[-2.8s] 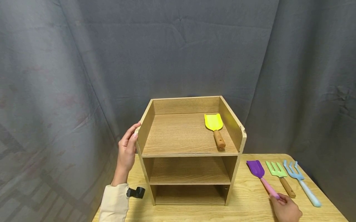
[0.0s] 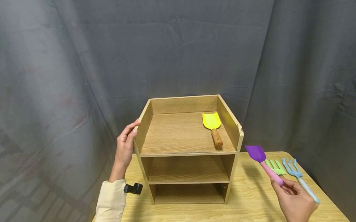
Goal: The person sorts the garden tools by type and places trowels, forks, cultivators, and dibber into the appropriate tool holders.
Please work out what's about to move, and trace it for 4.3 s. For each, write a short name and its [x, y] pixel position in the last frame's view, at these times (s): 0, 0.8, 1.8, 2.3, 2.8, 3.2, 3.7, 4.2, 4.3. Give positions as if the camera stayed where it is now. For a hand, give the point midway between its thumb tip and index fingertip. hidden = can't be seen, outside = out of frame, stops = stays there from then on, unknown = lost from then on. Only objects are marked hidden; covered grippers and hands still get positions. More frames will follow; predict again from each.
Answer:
purple trowel with pink handle: [263, 163] [262, 157] [264, 150] [267, 146] [268, 141] [267, 135] [258, 128] [244, 126] [239, 126]
right hand: [284, 182] [287, 179] [292, 176] [298, 173] [303, 168] [305, 161] [296, 152] [280, 149] [275, 148]

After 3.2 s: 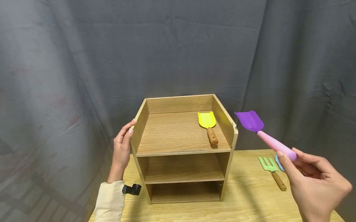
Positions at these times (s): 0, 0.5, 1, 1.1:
purple trowel with pink handle: [260, 133] [252, 126] [238, 124] [234, 124]
right hand: [295, 156] [287, 149] [272, 146] [268, 145]

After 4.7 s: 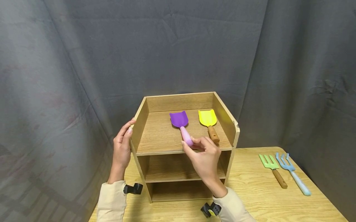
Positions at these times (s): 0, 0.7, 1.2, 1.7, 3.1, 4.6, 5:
right hand: [188, 143] [185, 142] [183, 141] [180, 141] [183, 141] [199, 154] [208, 158]

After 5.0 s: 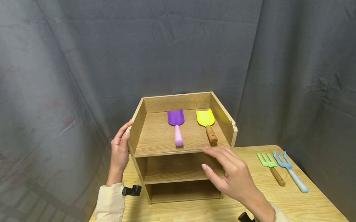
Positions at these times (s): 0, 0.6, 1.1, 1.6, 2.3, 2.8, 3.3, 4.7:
right hand: [206, 159] [222, 161] [239, 160] [245, 159] [254, 158] [257, 159] [263, 160] [275, 165]

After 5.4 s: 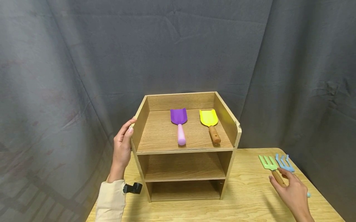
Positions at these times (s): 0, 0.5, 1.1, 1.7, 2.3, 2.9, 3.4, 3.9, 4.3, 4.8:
right hand: [280, 175] [283, 179] [286, 181] [287, 188] [290, 193] [289, 193] [290, 192] [288, 191] [291, 191] [291, 189]

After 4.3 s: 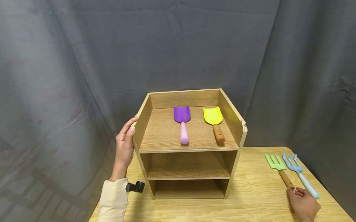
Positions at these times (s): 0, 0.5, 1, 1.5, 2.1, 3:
right hand: [299, 193] [299, 190] [297, 189] [296, 189] [297, 189] [293, 186]

